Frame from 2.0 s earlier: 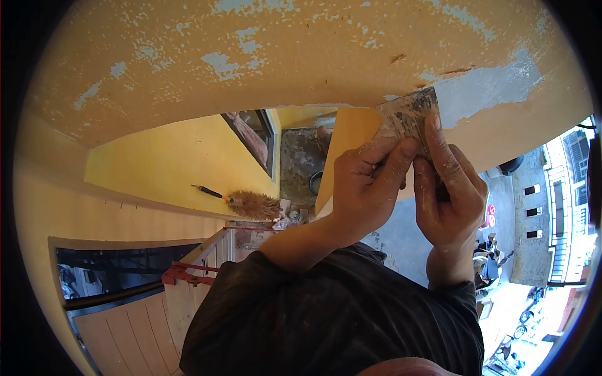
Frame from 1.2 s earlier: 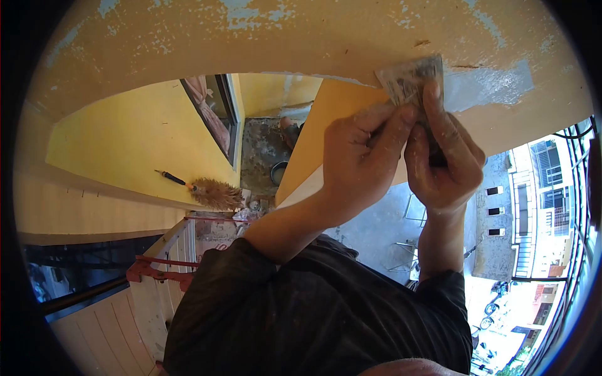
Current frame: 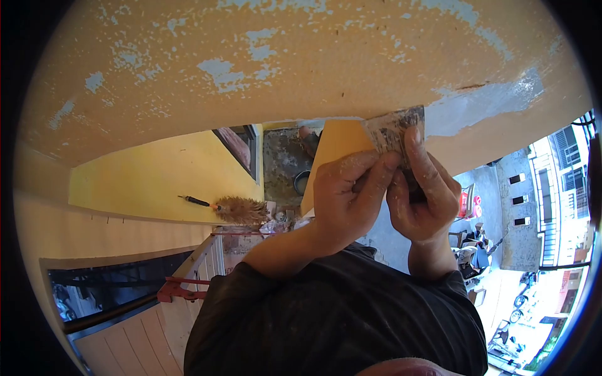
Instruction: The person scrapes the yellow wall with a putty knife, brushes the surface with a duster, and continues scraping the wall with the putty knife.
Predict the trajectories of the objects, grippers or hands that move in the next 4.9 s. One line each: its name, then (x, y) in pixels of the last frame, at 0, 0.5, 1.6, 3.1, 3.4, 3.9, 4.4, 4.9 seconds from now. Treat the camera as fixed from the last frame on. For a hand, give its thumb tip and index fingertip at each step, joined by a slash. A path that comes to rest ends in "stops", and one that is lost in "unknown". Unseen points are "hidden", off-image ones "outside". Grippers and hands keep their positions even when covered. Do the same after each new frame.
metal putty knife: (403, 146) (407, 149) (400, 149) (387, 140) (397, 144) (397, 132) (415, 142) (416, 134)
left hand: (390, 158)/(392, 168) (400, 164)/(398, 182) (393, 162)/(394, 173) (379, 158)/(382, 175) (388, 158)/(388, 166) (388, 145)/(391, 160) (410, 159)/(410, 169) (410, 151)/(415, 162)
right hand: (401, 167)/(409, 126) (410, 173)/(413, 130) (405, 171)/(411, 132) (391, 168)/(402, 128) (397, 168)/(414, 130) (410, 163)/(413, 119) (418, 170)/(428, 127) (429, 165)/(432, 122)

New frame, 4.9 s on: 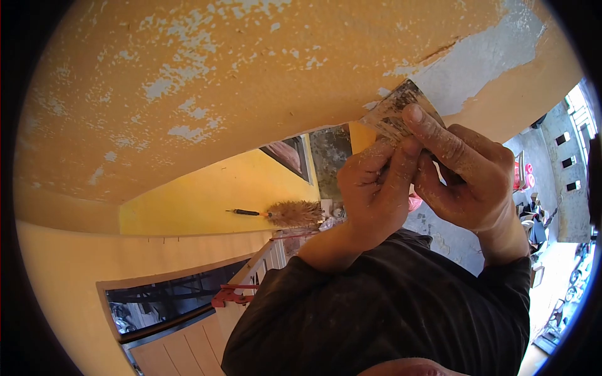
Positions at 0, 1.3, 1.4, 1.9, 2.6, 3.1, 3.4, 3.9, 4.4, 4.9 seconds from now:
metal putty knife: (408, 122) (438, 150) (445, 143) (446, 99) (448, 93) (447, 103) (448, 106) (445, 99) (442, 99) (440, 98)
left hand: (406, 142)/(418, 152) (427, 159)/(428, 170) (440, 153)/(440, 165) (436, 116)/(443, 121) (434, 108)/(442, 122) (438, 122)/(448, 142) (438, 119)/(449, 139) (435, 116)/(449, 129) (434, 116)/(447, 130) (432, 114)/(445, 132)
right hand: (433, 153)/(412, 107) (434, 200)/(459, 144) (444, 190)/(471, 136) (453, 153)/(470, 99) (457, 145)/(469, 99) (458, 149)/(471, 103) (458, 150)/(466, 106) (457, 151)/(463, 102) (458, 152)/(456, 103) (454, 147)/(455, 98)

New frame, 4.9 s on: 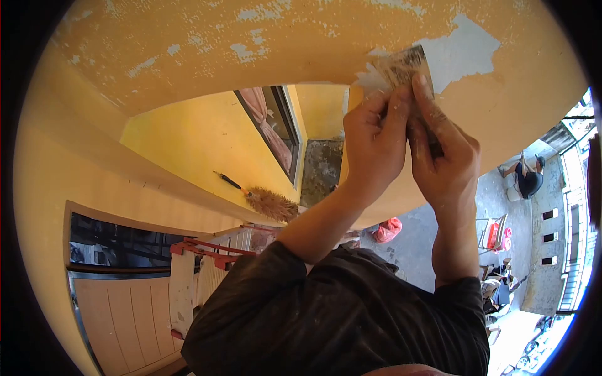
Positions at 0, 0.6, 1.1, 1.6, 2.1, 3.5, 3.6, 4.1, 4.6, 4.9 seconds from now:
metal putty knife: (409, 82) (409, 102) (411, 86) (413, 81) (412, 81) (412, 84) (412, 88) (410, 74) (412, 77) (413, 80)
left hand: (402, 91)/(412, 111) (403, 110)/(411, 123) (403, 95)/(413, 111) (403, 91)/(417, 107) (404, 90)/(415, 110) (403, 93)/(411, 113) (403, 93)/(413, 114) (401, 84)/(413, 103) (403, 86)/(415, 107) (404, 89)/(417, 107)
right hand: (417, 121)/(416, 77) (418, 135)/(418, 95) (422, 128)/(415, 85) (424, 125)/(416, 83) (421, 121)/(418, 80) (424, 119)/(417, 78) (422, 121)/(414, 80) (419, 114)/(415, 72) (420, 117)/(417, 76) (417, 120)/(417, 78)

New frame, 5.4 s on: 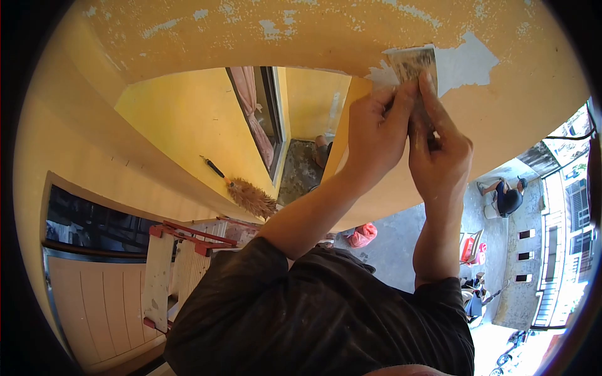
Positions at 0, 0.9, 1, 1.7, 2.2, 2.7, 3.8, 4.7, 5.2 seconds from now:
metal putty knife: (417, 80) (415, 81) (416, 77) (418, 76) (419, 79) (415, 68) (449, 83) (449, 75) (448, 74)
left hand: (410, 83)/(416, 104) (407, 81)/(414, 103) (409, 84)/(414, 106) (409, 84)/(416, 109) (412, 87)/(419, 106) (409, 80)/(415, 105) (441, 85)/(443, 101) (444, 80)/(445, 105) (441, 79)/(444, 107)
right hand: (418, 111)/(423, 73) (416, 111)/(420, 72) (417, 114)/(420, 75) (420, 113)/(420, 75) (424, 116)/(423, 75) (421, 111)/(422, 70) (446, 112)/(459, 73) (448, 110)/(452, 73) (447, 107)/(451, 70)

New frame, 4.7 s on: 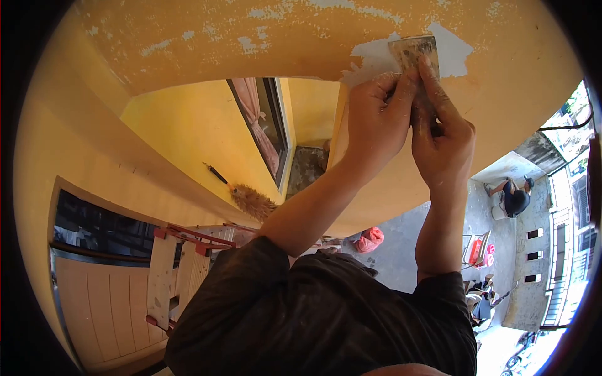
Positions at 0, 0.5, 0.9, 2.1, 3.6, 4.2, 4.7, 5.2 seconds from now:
metal putty knife: (419, 69) (418, 67) (416, 60) (414, 66) (425, 125) (391, 230) (374, 199) (379, 142)
left hand: (413, 74)/(419, 100) (411, 74)/(418, 101) (407, 69)/(414, 94) (404, 67)/(413, 87) (406, 125)/(403, 144) (318, 201)/(307, 198) (306, 190)/(301, 174) (358, 151)/(365, 152)
right hand: (422, 104)/(420, 66) (421, 101)/(419, 63) (422, 96)/(418, 56) (417, 95)/(418, 55) (416, 155)/(422, 121) (388, 238)/(391, 221) (376, 212)/(384, 186) (380, 164)/(393, 123)

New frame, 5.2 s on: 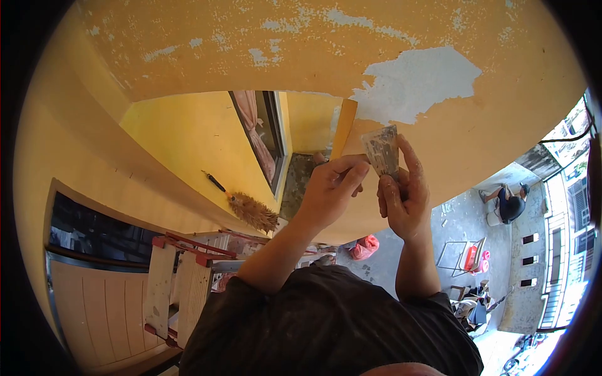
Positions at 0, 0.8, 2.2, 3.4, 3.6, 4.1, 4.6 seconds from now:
metal putty knife: (385, 159) (387, 119) (377, 127) (372, 125) (370, 123) (368, 119) (363, 112)
left hand: (365, 167)/(371, 168) (375, 125)/(387, 136) (357, 127)/(361, 131) (352, 122)/(358, 132) (352, 119)/(356, 128) (351, 113)/(356, 124) (347, 109)/(354, 116)
right hand: (386, 180)/(400, 140) (400, 142)/(399, 102) (384, 149)/(386, 111) (380, 147)/(383, 108) (379, 148)/(380, 106) (381, 140)/(380, 99) (372, 139)/(375, 95)

